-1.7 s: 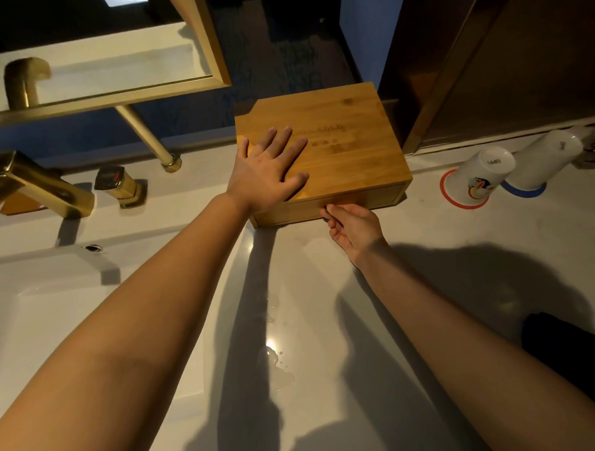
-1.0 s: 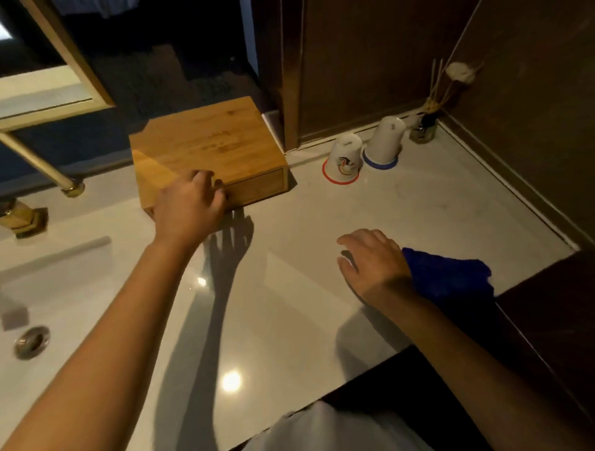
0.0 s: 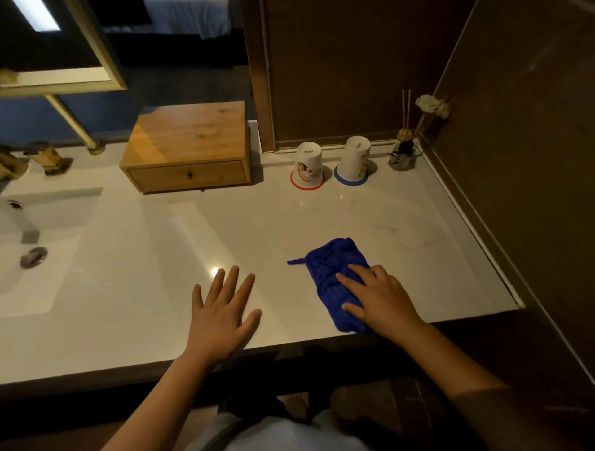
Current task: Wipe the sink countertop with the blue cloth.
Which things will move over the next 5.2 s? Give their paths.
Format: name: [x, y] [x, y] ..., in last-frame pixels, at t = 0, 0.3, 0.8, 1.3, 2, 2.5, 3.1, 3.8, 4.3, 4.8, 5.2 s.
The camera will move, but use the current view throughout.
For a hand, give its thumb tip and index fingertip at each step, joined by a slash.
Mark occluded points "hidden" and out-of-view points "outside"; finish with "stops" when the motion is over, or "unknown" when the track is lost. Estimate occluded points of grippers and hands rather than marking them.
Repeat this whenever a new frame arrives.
blue cloth: [340, 282] [341, 283] [308, 275] [259, 279] [215, 304] [209, 313] [140, 312] [112, 289] [182, 281] [110, 261] [146, 281]
left hand: [258, 306]/[250, 270] [257, 306]/[250, 269] [246, 312]/[239, 273] [70, 319]/[74, 291] outside outside outside outside outside/[0, 310] stops
right hand: [343, 307]/[338, 276] [340, 302]/[329, 271] [311, 282]/[299, 272] [239, 288]/[227, 273] [152, 313]/[153, 291] [123, 323]/[161, 280] [55, 312]/[89, 278] [42, 288]/[61, 266] [111, 275]/[142, 256] [54, 249]/[66, 229] [85, 266]/[103, 245]

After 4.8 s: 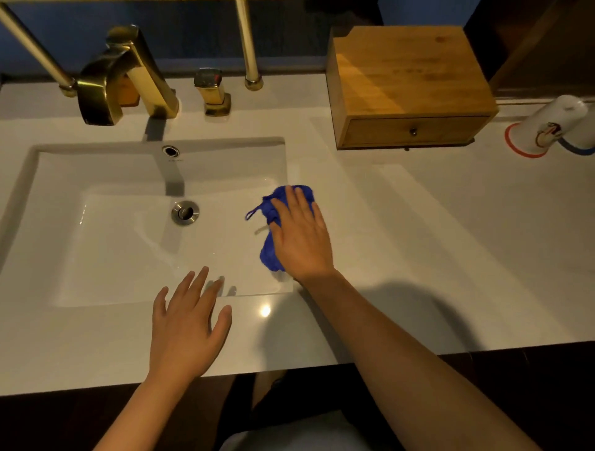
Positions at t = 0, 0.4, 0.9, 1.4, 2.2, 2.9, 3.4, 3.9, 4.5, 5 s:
blue cloth: [286, 226] [333, 253] [286, 234] [357, 224] [292, 193] [288, 281] [331, 319] [491, 322] outside outside
left hand: [225, 305]/[219, 285] [226, 306]/[219, 284] [227, 305]/[219, 284] [227, 304]/[218, 283] [226, 305]/[219, 283] [225, 307]/[219, 281] [270, 311]/[260, 269] [383, 306]/[368, 265] [412, 294]/[377, 254] [407, 292]/[374, 251]
right hand: [276, 218]/[277, 192] [334, 244]/[338, 218] [274, 231]/[273, 217] [340, 217]/[357, 188] [285, 196]/[279, 167] [290, 299]/[285, 273] [350, 342]/[342, 310] [509, 348]/[502, 311] outside outside

